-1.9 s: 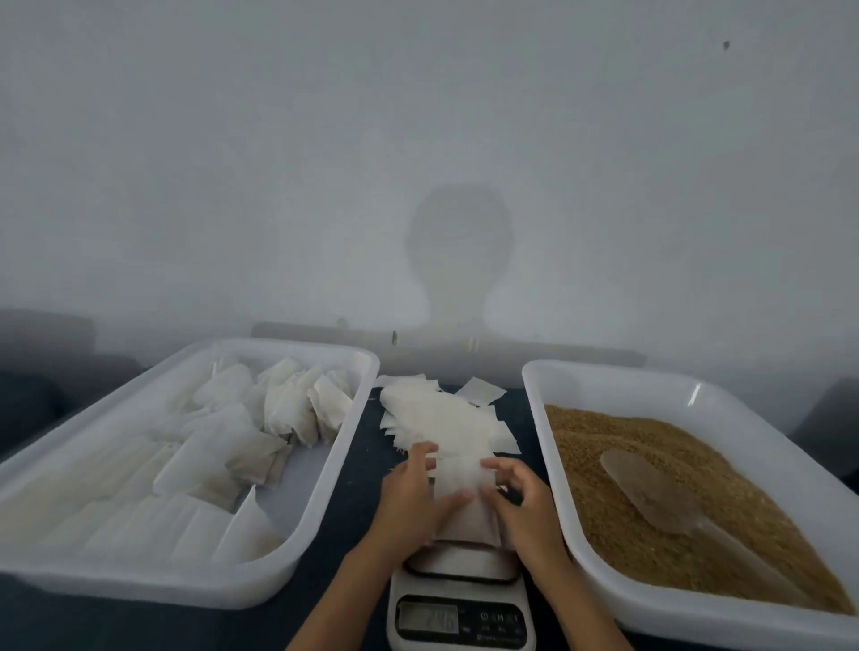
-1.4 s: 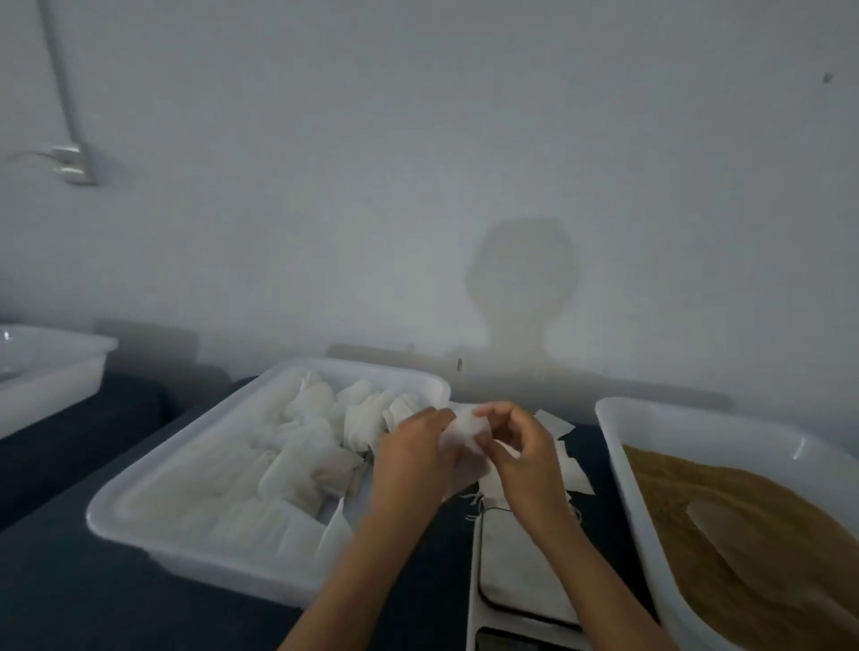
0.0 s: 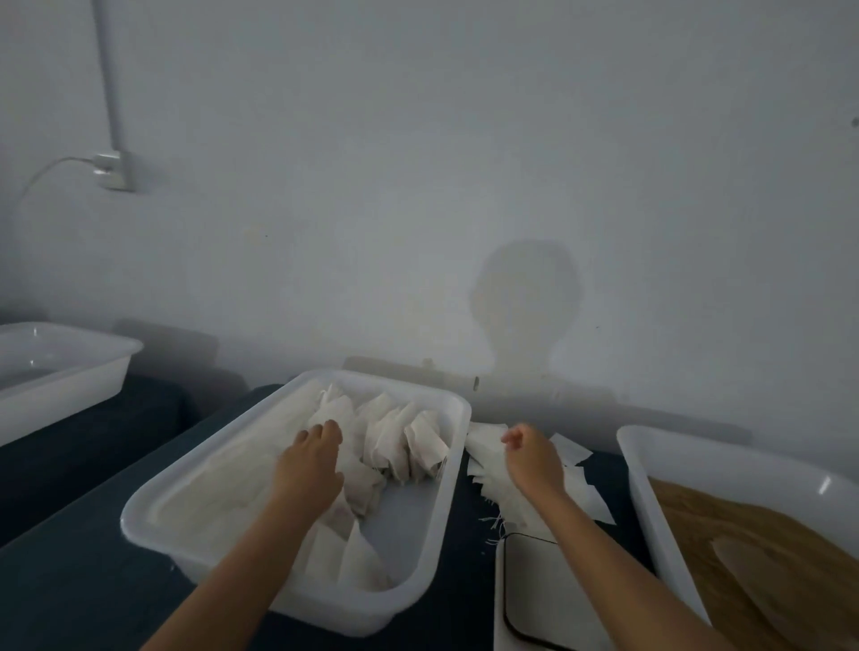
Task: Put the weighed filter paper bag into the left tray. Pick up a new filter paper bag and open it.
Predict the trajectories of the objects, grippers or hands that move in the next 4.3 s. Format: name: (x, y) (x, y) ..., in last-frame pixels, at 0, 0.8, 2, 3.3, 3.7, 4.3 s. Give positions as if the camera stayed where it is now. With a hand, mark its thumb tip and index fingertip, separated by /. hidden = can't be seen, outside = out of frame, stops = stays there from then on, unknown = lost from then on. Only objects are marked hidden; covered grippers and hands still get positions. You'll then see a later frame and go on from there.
white filter paper bag: hidden (577, 442) (782, 575) (792, 591) (779, 590) (796, 589)
left hand: (342, 461)/(338, 433) (352, 439)/(361, 426) (789, 547)/(789, 555) (821, 553)/(797, 573) (788, 550)/(782, 567) (790, 554)/(806, 562)
right hand: (512, 444)/(503, 439) (590, 432)/(612, 447) (834, 529)/(813, 552) (789, 546)/(763, 559) (786, 549)/(766, 570) (790, 561)/(787, 595)

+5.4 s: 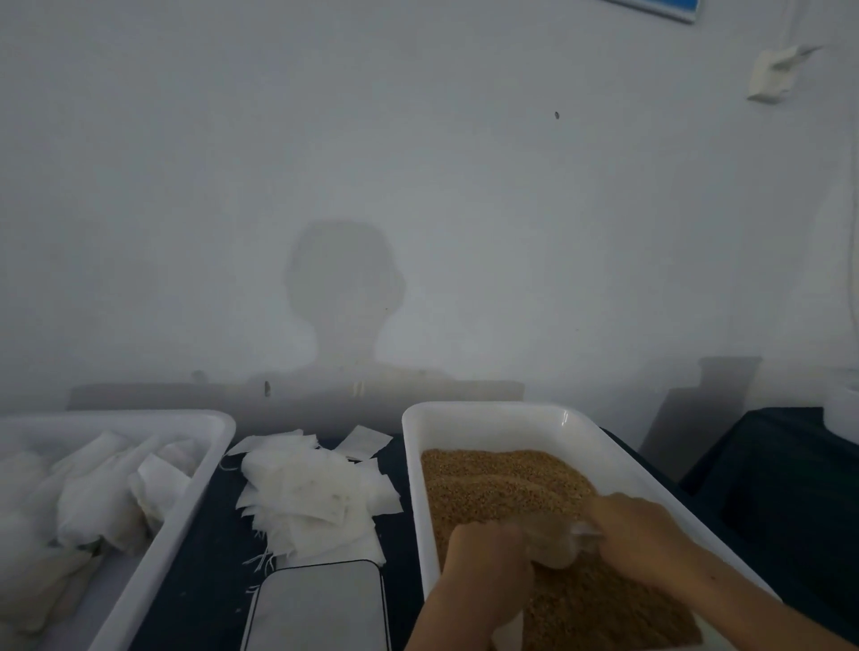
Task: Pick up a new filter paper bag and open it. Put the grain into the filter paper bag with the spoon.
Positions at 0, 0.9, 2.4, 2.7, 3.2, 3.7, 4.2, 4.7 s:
white filter paper bag: (509, 628) (518, 511) (520, 542) (521, 535) (521, 528) (511, 547) (503, 523) (493, 496)
clear plastic scoop: (561, 540) (589, 486) (595, 508) (596, 508) (593, 496) (589, 489) (544, 552) (544, 552)
left hand: (523, 540)/(511, 547) (505, 511)/(507, 500) (516, 527)/(510, 516) (510, 523)/(510, 516) (515, 520)/(513, 512) (507, 500)/(508, 502) (495, 483)/(493, 488) (464, 459)/(446, 446)
right hand: (586, 526)/(591, 544) (625, 503)/(633, 504) (637, 505)/(638, 491) (639, 506)/(640, 494) (636, 497)/(636, 481) (628, 513)/(637, 514) (546, 551)/(548, 513) (499, 491)/(499, 495)

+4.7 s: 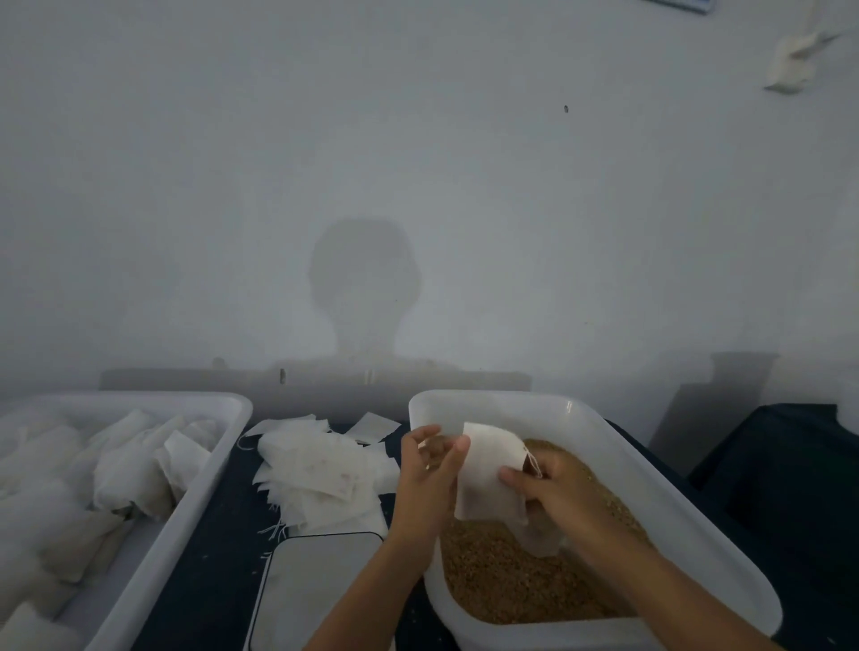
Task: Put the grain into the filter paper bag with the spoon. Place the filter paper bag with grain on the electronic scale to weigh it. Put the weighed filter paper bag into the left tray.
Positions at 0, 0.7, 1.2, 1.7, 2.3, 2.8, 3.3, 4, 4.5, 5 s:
white filter paper bag: (490, 474) (328, 518) (332, 563) (334, 565) (334, 565) (330, 566) (180, 491) (10, 566) outside outside
left hand: (462, 438)/(446, 427) (316, 500)/(293, 526) (317, 542)/(305, 543) (248, 543)/(251, 533) (247, 545)/(249, 532) (352, 539)/(317, 487) (197, 441)/(191, 444) (9, 594)/(1, 557) (54, 479)/(55, 454) (189, 452)/(201, 445)
right hand: (495, 470)/(495, 474) (347, 492)/(344, 520) (351, 546)/(353, 558) (390, 538)/(383, 513) (382, 541)/(370, 515) (360, 525)/(333, 524) (224, 447)/(176, 441) (68, 605)/(82, 577) (149, 455)/(137, 454) (287, 471)/(323, 444)

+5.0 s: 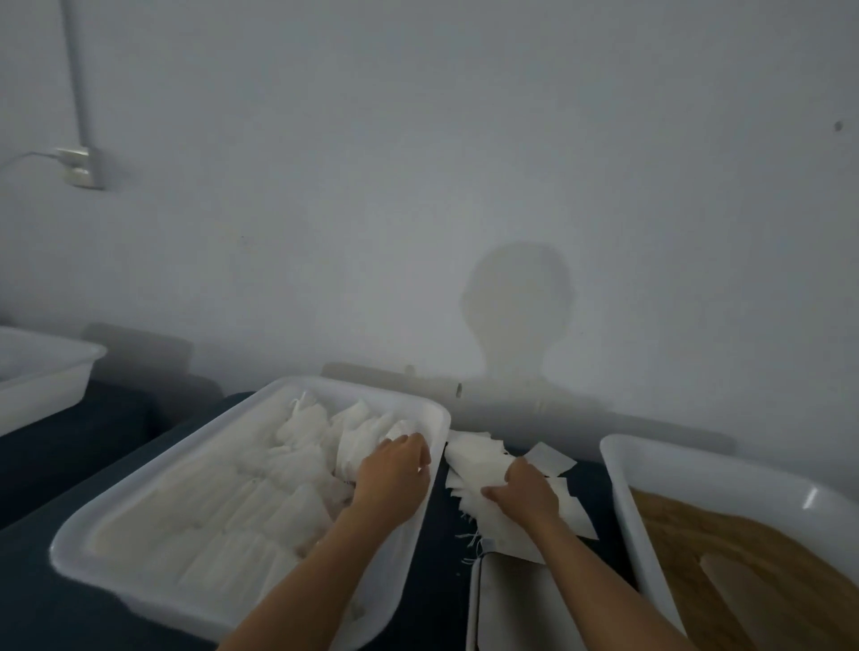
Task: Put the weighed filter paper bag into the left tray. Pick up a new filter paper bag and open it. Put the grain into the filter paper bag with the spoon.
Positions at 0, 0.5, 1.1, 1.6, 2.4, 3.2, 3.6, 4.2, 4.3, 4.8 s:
white filter paper bag: (491, 474) (518, 461) (776, 563) (774, 610) (795, 622) (765, 607) (771, 611) (768, 622) (770, 635) (731, 551)
clear plastic scoop: (758, 611) (758, 611) (758, 611) (758, 611) (758, 611) (758, 611) (758, 611) (758, 611) (758, 611) outside
left hand: (421, 451)/(427, 446) (438, 446)/(444, 440) (785, 514)/(760, 502) (761, 556)/(756, 572) (802, 590)/(787, 596) (753, 581)/(746, 577) (749, 571)/(766, 579) (765, 578)/(770, 587) (759, 564)/(757, 574) (723, 530)/(727, 521)
right hand: (482, 486)/(511, 467) (547, 445)/(545, 461) (774, 500)/(799, 529) (777, 550)/(779, 581) (769, 574)/(793, 606) (777, 587)/(794, 608) (784, 585)/(797, 610) (806, 607)/(824, 620) outside/(810, 631) outside

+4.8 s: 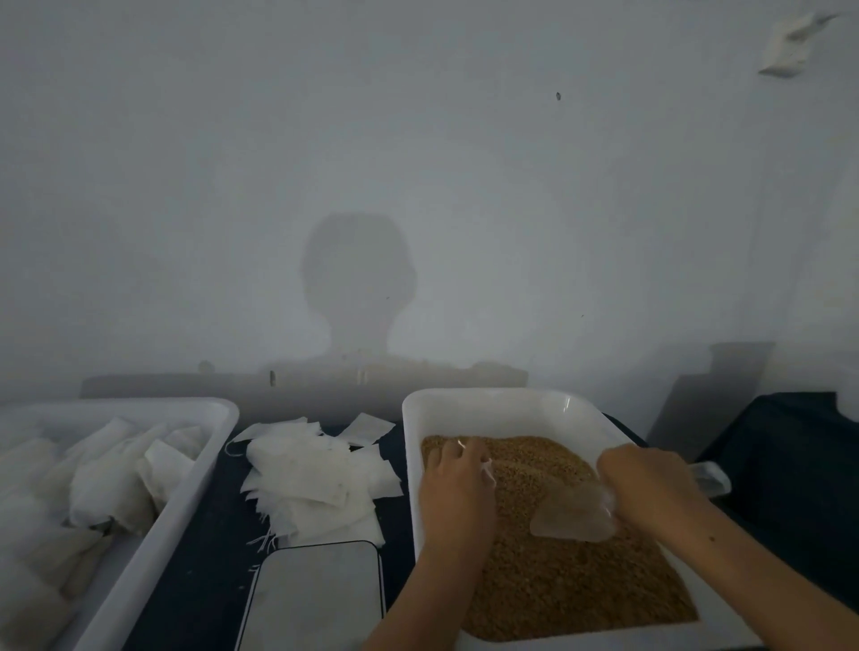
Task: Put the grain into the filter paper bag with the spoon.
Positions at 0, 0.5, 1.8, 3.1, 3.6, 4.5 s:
white filter paper bag: (486, 472) (461, 445) (510, 529) (475, 475) (500, 510) (504, 532)
clear plastic scoop: (591, 511) (507, 521) (597, 468) (531, 560) (601, 485) (579, 450)
left hand: (479, 456)/(484, 447) (459, 450)/(466, 435) (511, 506)/(516, 503) (460, 453)/(472, 462) (483, 481)/(502, 485) (499, 490)/(509, 497)
right hand: (612, 494)/(616, 496) (517, 511)/(529, 518) (620, 468)/(617, 448) (550, 567)/(545, 550) (634, 501)/(634, 486) (608, 436)/(589, 418)

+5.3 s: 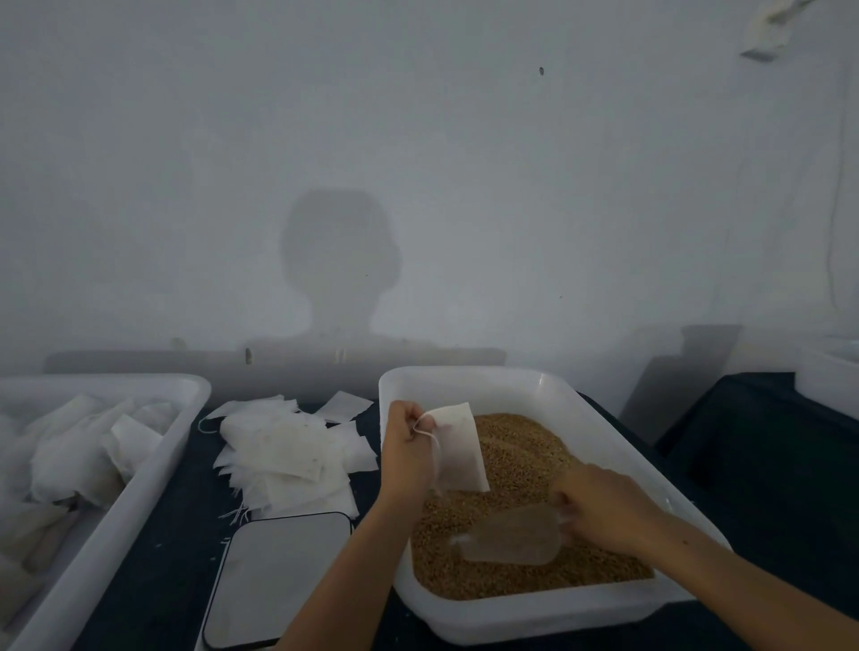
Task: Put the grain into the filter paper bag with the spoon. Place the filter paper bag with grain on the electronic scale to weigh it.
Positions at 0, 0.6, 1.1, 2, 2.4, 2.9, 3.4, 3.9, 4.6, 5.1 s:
white filter paper bag: (458, 450) (453, 460) (451, 461) (469, 501) (465, 482) (463, 451) (400, 431) (265, 503) (299, 540) (296, 541)
clear plastic scoop: (528, 534) (491, 540) (491, 538) (531, 434) (541, 447) (490, 514) (476, 522) stops
left hand: (421, 422)/(427, 426) (438, 422)/(443, 427) (442, 428)/(444, 433) (474, 475)/(475, 471) (445, 449)/(458, 452) (438, 413)/(441, 418) (384, 406)/(363, 383) (256, 486)/(240, 496) (278, 526)/(268, 513) (198, 518)/(199, 511)
right hand: (561, 519)/(559, 518) (514, 535)/(508, 526) (518, 521)/(507, 517) (562, 423)/(548, 410) (568, 454)/(580, 453) (514, 511)/(516, 508) (411, 414)/(412, 444) (286, 476)/(284, 513) (322, 529)/(317, 516) (351, 515)/(346, 487)

